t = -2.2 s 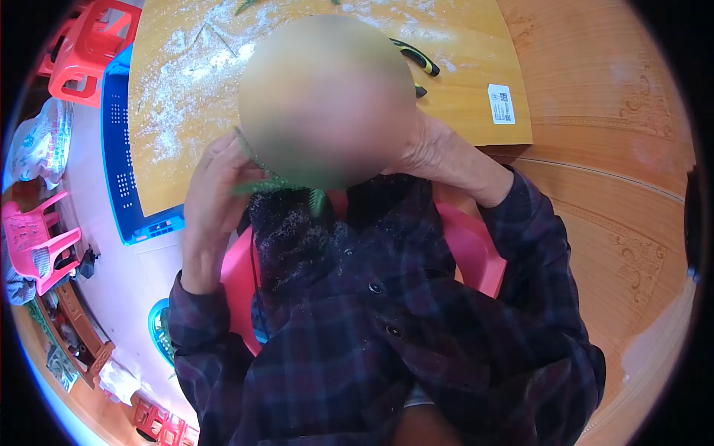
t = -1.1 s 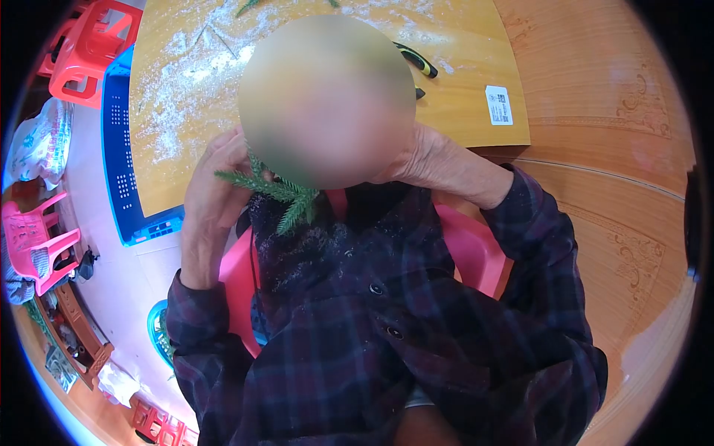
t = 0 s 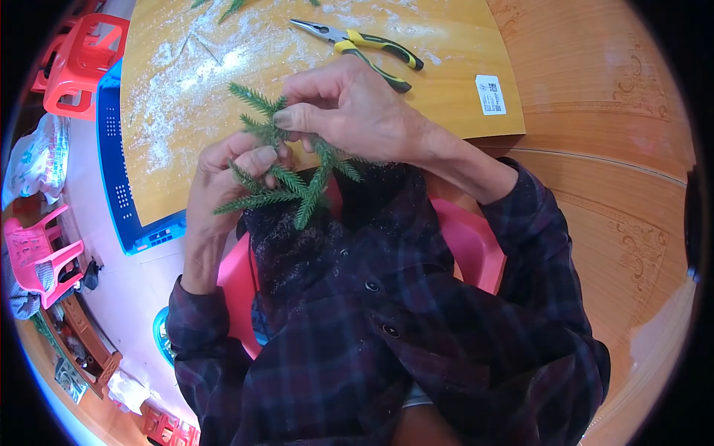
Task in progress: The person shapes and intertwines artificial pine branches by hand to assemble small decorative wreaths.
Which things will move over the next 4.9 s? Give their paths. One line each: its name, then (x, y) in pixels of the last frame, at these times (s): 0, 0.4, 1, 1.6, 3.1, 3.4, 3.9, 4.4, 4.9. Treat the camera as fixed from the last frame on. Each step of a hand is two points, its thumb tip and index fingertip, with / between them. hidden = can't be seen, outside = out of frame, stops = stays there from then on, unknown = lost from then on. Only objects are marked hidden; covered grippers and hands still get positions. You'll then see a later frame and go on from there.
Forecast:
green artificial pine branch: (288, 158) (292, 154) (290, 172) (292, 165) (268, 122) (260, 117) (262, 114) (260, 109) (255, 109)
left hand: (269, 154)/(284, 151) (266, 149)/(280, 140) (257, 163)/(275, 152) (261, 166)/(282, 160) (269, 153)/(266, 130) (263, 150)/(260, 130) (268, 150)/(264, 128) (269, 151)/(265, 124) (259, 152)/(269, 117)
right hand: (283, 120)/(295, 127) (282, 120)/(284, 134) (301, 132)/(291, 153) (318, 125)/(344, 145) (287, 104)/(284, 107) (288, 125)/(290, 108) (292, 121)/(296, 135) (288, 120)/(287, 132) (284, 129)/(283, 111)

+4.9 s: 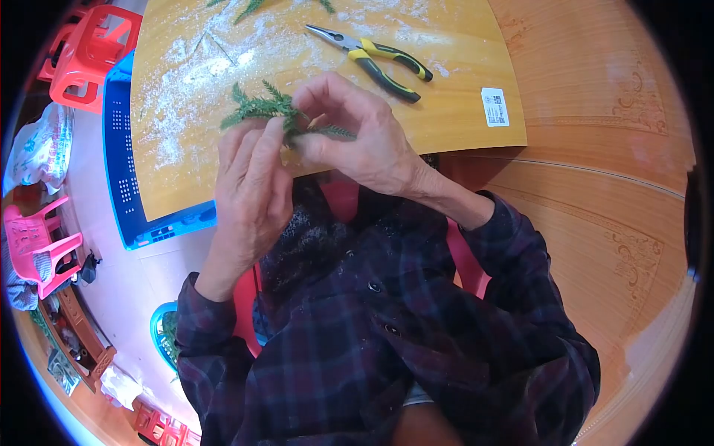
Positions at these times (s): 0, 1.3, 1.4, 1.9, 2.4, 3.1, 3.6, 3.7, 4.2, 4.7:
green artificial pine branch: (273, 111) (296, 178) (293, 178) (293, 171) (298, 168) (306, 180) (295, 168) (298, 170) (304, 174) (309, 170)
left hand: (274, 154)/(288, 121) (270, 150)/(269, 142) (268, 148)/(268, 138) (270, 141)/(269, 126) (268, 142)/(273, 123) (283, 155)/(288, 137) (271, 139)/(272, 120) (275, 141)/(276, 121) (281, 140)/(281, 126) (283, 143)/(284, 124)
right hand: (302, 133)/(300, 115) (308, 138)/(304, 122) (309, 137)/(307, 123) (307, 134)/(295, 140) (313, 130)/(304, 144) (313, 150)/(328, 150) (309, 140)/(312, 138) (307, 143)/(313, 143) (316, 149)/(343, 165) (321, 149)/(345, 154)

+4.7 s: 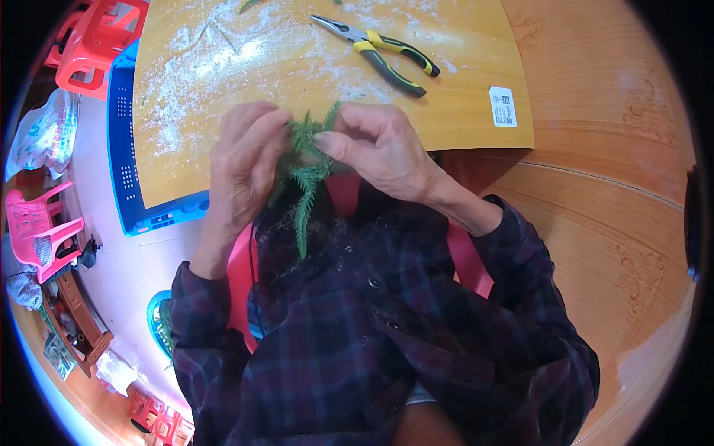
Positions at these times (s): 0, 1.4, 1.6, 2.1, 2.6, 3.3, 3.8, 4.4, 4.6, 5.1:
green artificial pine branch: (307, 162) (295, 142) (280, 121) (228, 87) (230, 82) (282, 135) (280, 127) (230, 95) (196, 90) (196, 86)
left hand: (282, 133)/(283, 114) (254, 120)/(259, 107) (219, 111)/(220, 91) (236, 125)/(219, 98) (243, 137)/(244, 110) (279, 151)/(282, 143) (267, 145)/(281, 119) (210, 116)/(232, 98) (178, 113)/(197, 91) (178, 112)/(195, 94)
right hand: (319, 141)/(344, 147) (319, 134)/(328, 130) (311, 124)/(310, 106) (268, 140)/(246, 95) (271, 104)/(270, 124) (289, 124)/(302, 120) (294, 106)/(292, 124) (303, 104)/(291, 106) (303, 107)/(292, 110) (298, 118)/(291, 120)

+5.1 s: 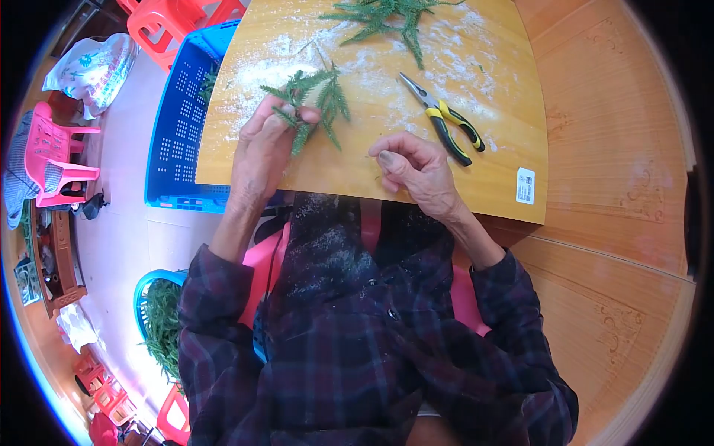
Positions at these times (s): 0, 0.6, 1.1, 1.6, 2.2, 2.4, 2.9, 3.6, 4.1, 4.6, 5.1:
green artificial pine branch: (308, 96) (300, 100) (303, 111) (300, 112) (293, 126) (299, 121) (299, 117) (294, 109) (303, 109) (307, 113) (317, 118)
left hand: (286, 109)/(302, 102) (272, 107)/(285, 96) (285, 108)/(291, 95) (278, 103)/(284, 93) (263, 101)/(280, 91) (273, 103)/(291, 92) (263, 101)/(276, 83) (250, 94)/(265, 84) (253, 94)/(272, 77) (271, 107)/(284, 98) (279, 108)/(290, 96)

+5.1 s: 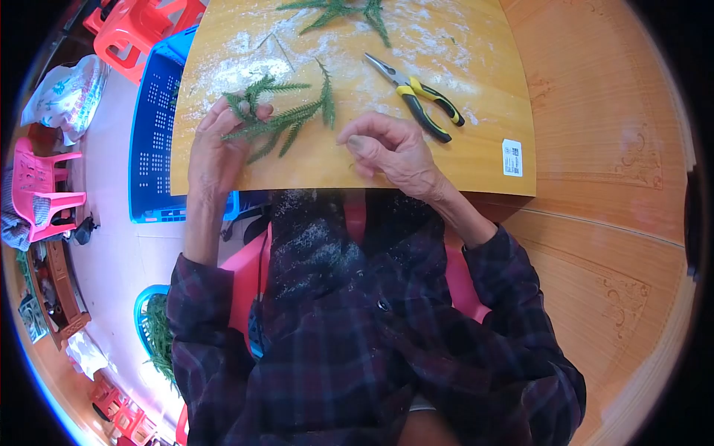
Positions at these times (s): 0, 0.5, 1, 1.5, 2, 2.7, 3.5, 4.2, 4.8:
green artificial pine branch: (279, 111) (289, 112) (349, 266) (435, 210) hidden hidden hidden hidden hidden
green artificial pine branch: (359, 11) (359, 11) (359, 11) (359, 11) (359, 11) (333, 30) (298, 114) (315, 137) (312, 117)
green artificial pine branch: (329, 10) (329, 10) (329, 10) (329, 10) (329, 10) (307, 42) (246, 78) stops
left hand: (238, 108)/(250, 93) (244, 113)/(259, 101) (279, 129)/(298, 133) (293, 145)/(305, 150) (298, 145)/(307, 150) (280, 117)/(297, 117) (261, 113)/(274, 96) (274, 115)/(293, 107) (265, 114)/(286, 110)
right hand: (352, 142)/(343, 143) (352, 144)/(340, 119) (383, 256)/(376, 246) (458, 217)/(460, 213) (409, 64)/(416, 68) (357, 44)/(347, 56) (354, 83)/(346, 66) (332, 115)/(326, 122) (344, 86)/(324, 96)

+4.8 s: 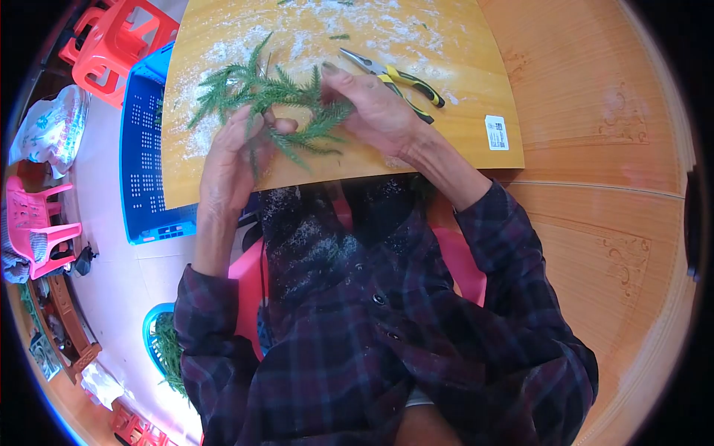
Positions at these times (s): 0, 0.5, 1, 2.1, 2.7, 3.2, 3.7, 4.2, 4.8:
green artificial pine branch: (296, 114) (291, 119) (290, 122) (299, 117) (297, 114) (297, 119) (288, 114) (288, 130) (293, 134)
left hand: (250, 116)/(270, 110) (240, 115)/(268, 113) (249, 115)/(264, 117) (245, 108)/(277, 100) (258, 120)/(280, 113) (256, 114)/(282, 115) (243, 113)/(272, 102) (212, 103)/(262, 95) (262, 132)/(277, 112)
right hand: (323, 80)/(305, 92) (314, 101)/(296, 106) (319, 100)/(303, 111) (314, 92)/(302, 103) (322, 79)/(308, 89) (320, 88)/(309, 86) (314, 109)/(307, 116) (323, 126)/(319, 122) (324, 139)/(318, 128)

